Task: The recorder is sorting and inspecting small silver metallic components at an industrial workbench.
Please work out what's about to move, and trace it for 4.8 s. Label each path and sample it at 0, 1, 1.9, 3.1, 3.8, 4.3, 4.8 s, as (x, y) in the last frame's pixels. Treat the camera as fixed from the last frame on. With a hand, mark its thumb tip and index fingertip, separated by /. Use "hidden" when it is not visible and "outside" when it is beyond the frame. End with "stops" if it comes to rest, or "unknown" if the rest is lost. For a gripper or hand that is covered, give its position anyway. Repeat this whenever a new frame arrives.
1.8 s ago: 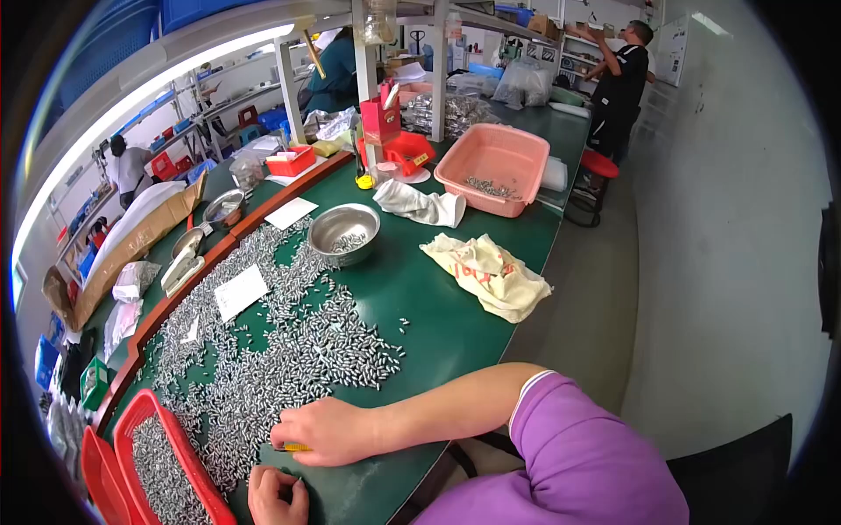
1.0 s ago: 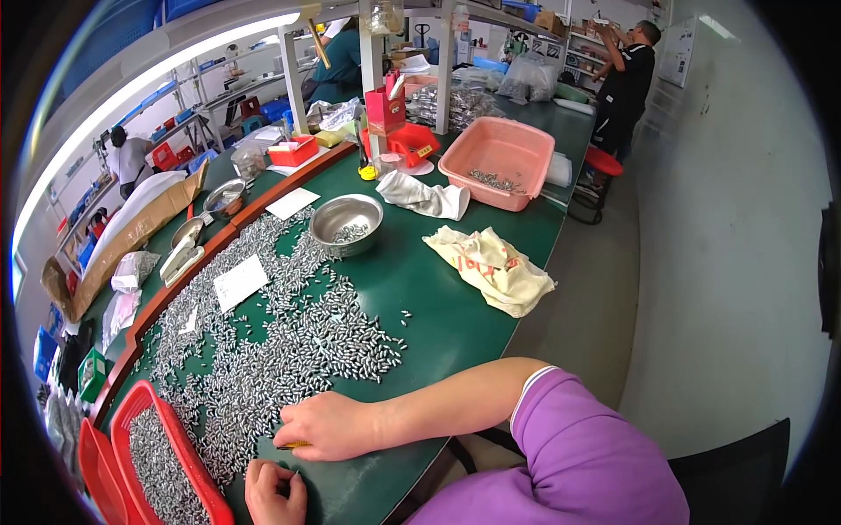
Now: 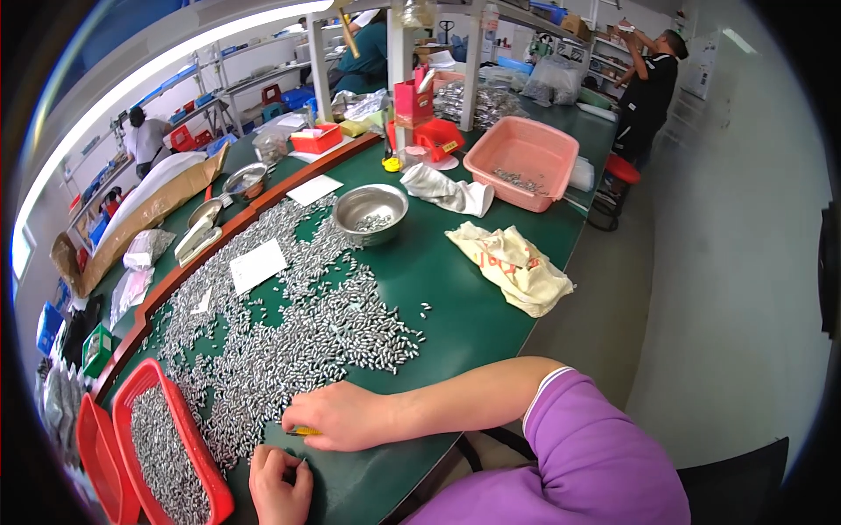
yellow utility knife: (305, 430) (313, 451) (312, 445) (298, 403) (280, 386) stops
small silver metal bead: (302, 459) (310, 457) (308, 457) (306, 457) (251, 437) (261, 436) (263, 436)
left hand: (299, 466)/(290, 469) (309, 464)/(299, 467) (306, 465)/(298, 468) (305, 464)/(295, 465) (248, 441)/(243, 447) (265, 442)/(254, 446) (267, 442)/(259, 446)
right hand: (309, 442)/(292, 426) (332, 453)/(322, 444) (327, 453)/(318, 447) (306, 406)/(298, 396) (317, 431)/(288, 431) (332, 411)/(312, 419) (341, 424)/(319, 431)

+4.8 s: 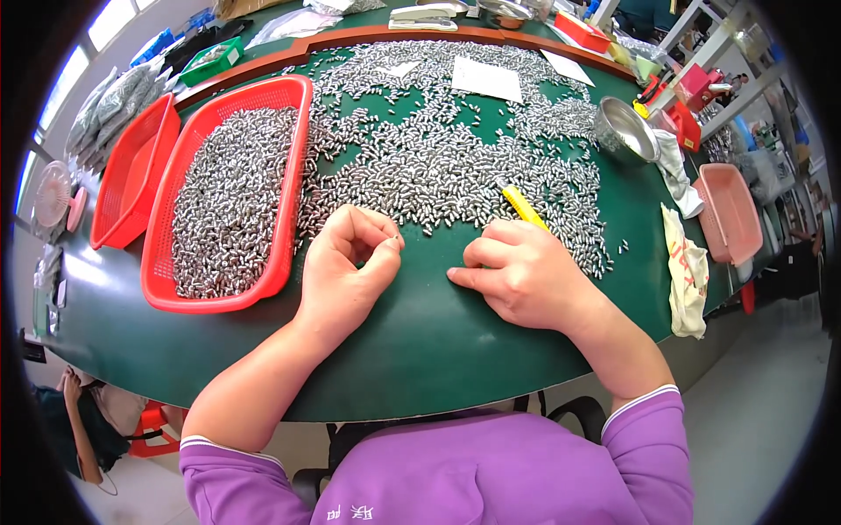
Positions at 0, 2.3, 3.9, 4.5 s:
left hand: (393, 246)/(381, 245) (389, 241)/(374, 240) (360, 224)/(347, 229) (366, 233)/(352, 238)
right hand: (482, 284)/(457, 274) (492, 273)/(464, 269) (640, 258)/(659, 254) (672, 378)/(665, 374)

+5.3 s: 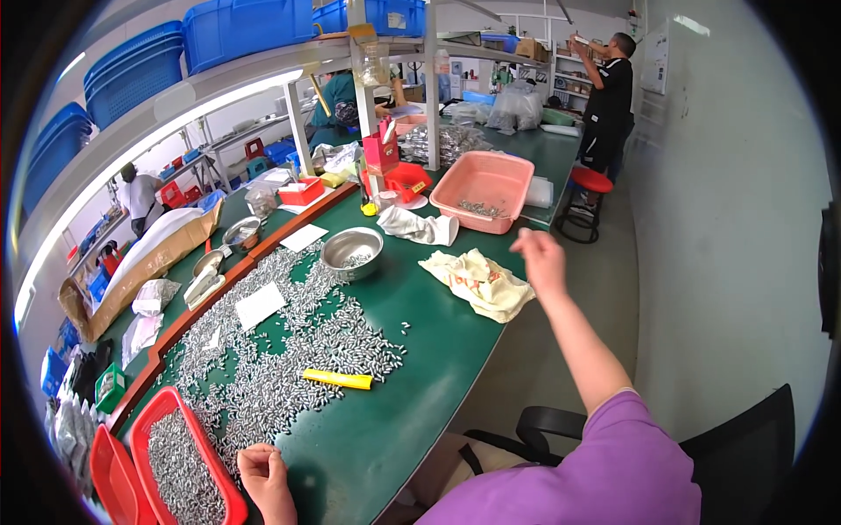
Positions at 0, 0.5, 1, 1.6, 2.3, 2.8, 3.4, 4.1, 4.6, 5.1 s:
left hand: (273, 452)/(265, 458) (275, 454)/(269, 448) (274, 460)/(268, 458) (271, 460)/(265, 456) (270, 460)/(263, 456) (283, 452)/(270, 447) (289, 452)/(277, 444) (280, 450)/(285, 443) (295, 451)/(300, 446) (294, 451)/(300, 447)
right hand: (523, 239)/(519, 246) (299, 423)/(293, 413) (300, 421)/(295, 415) (300, 417)/(296, 412) (300, 420)/(293, 414) (300, 396)/(296, 390) (312, 421)/(305, 414) (313, 419)/(308, 413) (306, 441)/(300, 433) (304, 440)/(291, 433)

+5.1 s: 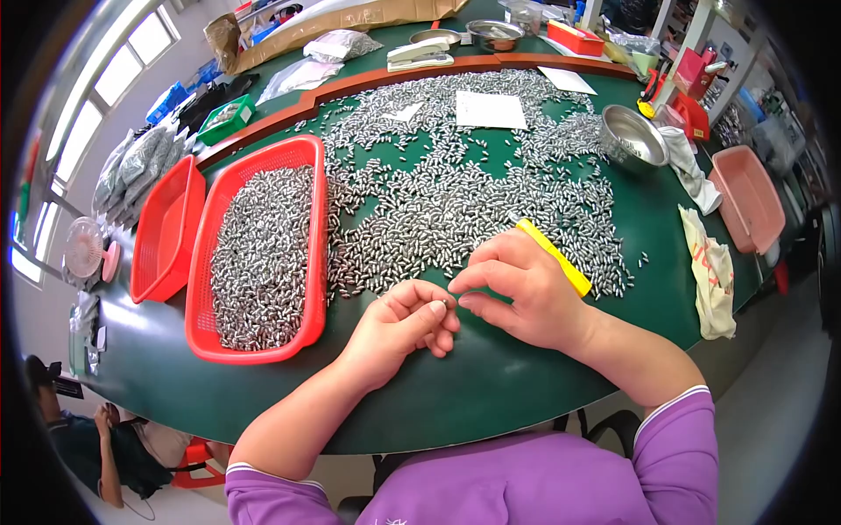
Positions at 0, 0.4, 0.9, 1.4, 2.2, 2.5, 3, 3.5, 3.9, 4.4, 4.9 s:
yellow utility knife: (553, 256) (553, 256) (534, 235) (526, 242) (471, 331) (467, 331) (470, 329) (481, 328) (487, 306) (539, 253) (539, 253)
small silver metal bead: (445, 303) (440, 297) (444, 302) (440, 319) (441, 322) (441, 320) (436, 322) (437, 322) (435, 319) (436, 301) (448, 311)
left hand: (439, 305)/(447, 302) (434, 298)/(448, 301) (438, 309)/(436, 303) (436, 328)/(426, 321) (436, 334)/(426, 324) (434, 329)/(427, 319) (431, 330)/(421, 326) (431, 328)/(418, 327) (429, 324)/(418, 322) (429, 298)/(437, 301) (442, 310)/(451, 309)
right hand: (467, 303)/(461, 288) (463, 305)/(456, 292) (519, 243)/(522, 222) (526, 251)/(522, 233) (474, 342)/(473, 324) (472, 346)/(471, 328) (468, 339)/(472, 325) (467, 335)/(462, 322) (475, 305)/(466, 286) (465, 296)/(459, 283) (458, 315)/(460, 302)

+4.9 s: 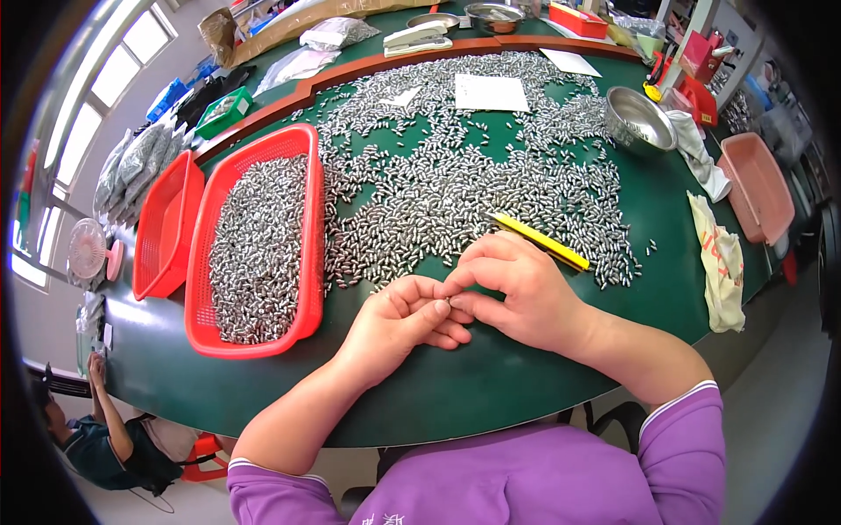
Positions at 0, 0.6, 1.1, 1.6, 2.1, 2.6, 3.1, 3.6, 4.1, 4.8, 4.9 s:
yellow utility knife: (541, 240) (541, 240) (541, 240) (541, 240) (541, 240) (541, 240) (541, 240) (541, 240) (541, 240) (523, 226) (520, 222)
small silver metal bead: (448, 301) (445, 294) (442, 297) (444, 306) (449, 296) (423, 276) hidden hidden hidden hidden hidden
small silver metal bead: hidden hidden hidden hidden hidden hidden hidden (453, 291) (442, 288) (438, 297) (437, 302)
left hand: (443, 299)/(452, 298) (439, 293)/(450, 293) (435, 294)/(450, 294) (437, 305)/(449, 298) (443, 298)/(446, 300) (422, 282)/(431, 277) (436, 290)/(441, 287) (445, 295)/(448, 291) (436, 289)/(445, 289) (433, 306)/(425, 303) (432, 309)/(423, 303)
right hand: (458, 306)/(460, 292) (463, 299)/(459, 287) (454, 316)/(459, 298) (458, 306)/(463, 293) (465, 296)/(455, 283) (481, 258)/(475, 246) (471, 272)/(473, 265) (464, 289)/(460, 279) (464, 290)/(457, 278) (515, 232)/(519, 218) (511, 231)/(515, 217)

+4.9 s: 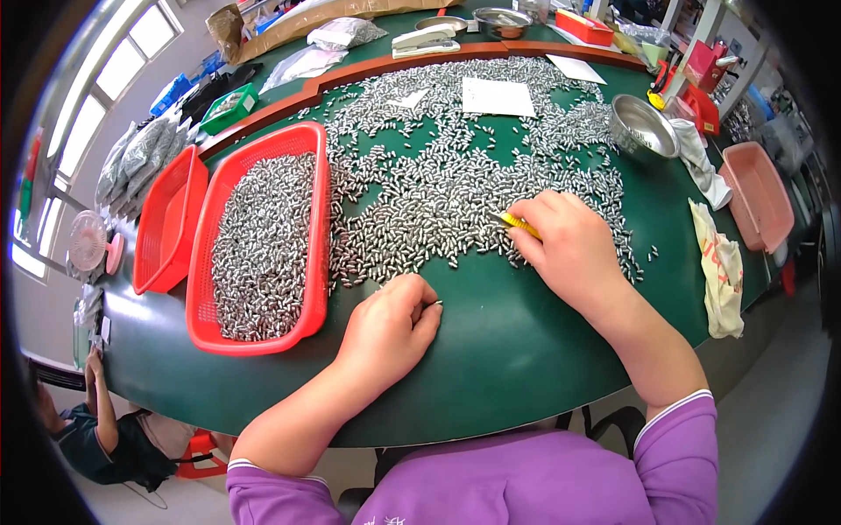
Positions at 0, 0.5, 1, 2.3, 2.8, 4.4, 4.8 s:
yellow utility knife: (523, 226) (481, 318) (480, 318) (554, 241) stops
left hand: (434, 311)/(425, 304) (432, 313)/(425, 305) (431, 312)/(421, 310) (430, 291)/(429, 283) (421, 286)/(427, 277) (437, 297)/(442, 294) (442, 300)/(441, 296)
right hand: (514, 235)/(518, 221) (472, 323)/(464, 303) (470, 321)/(465, 305) (470, 285)/(464, 272) (469, 283)/(469, 273) (461, 304)/(454, 289) (464, 300)/(459, 283)

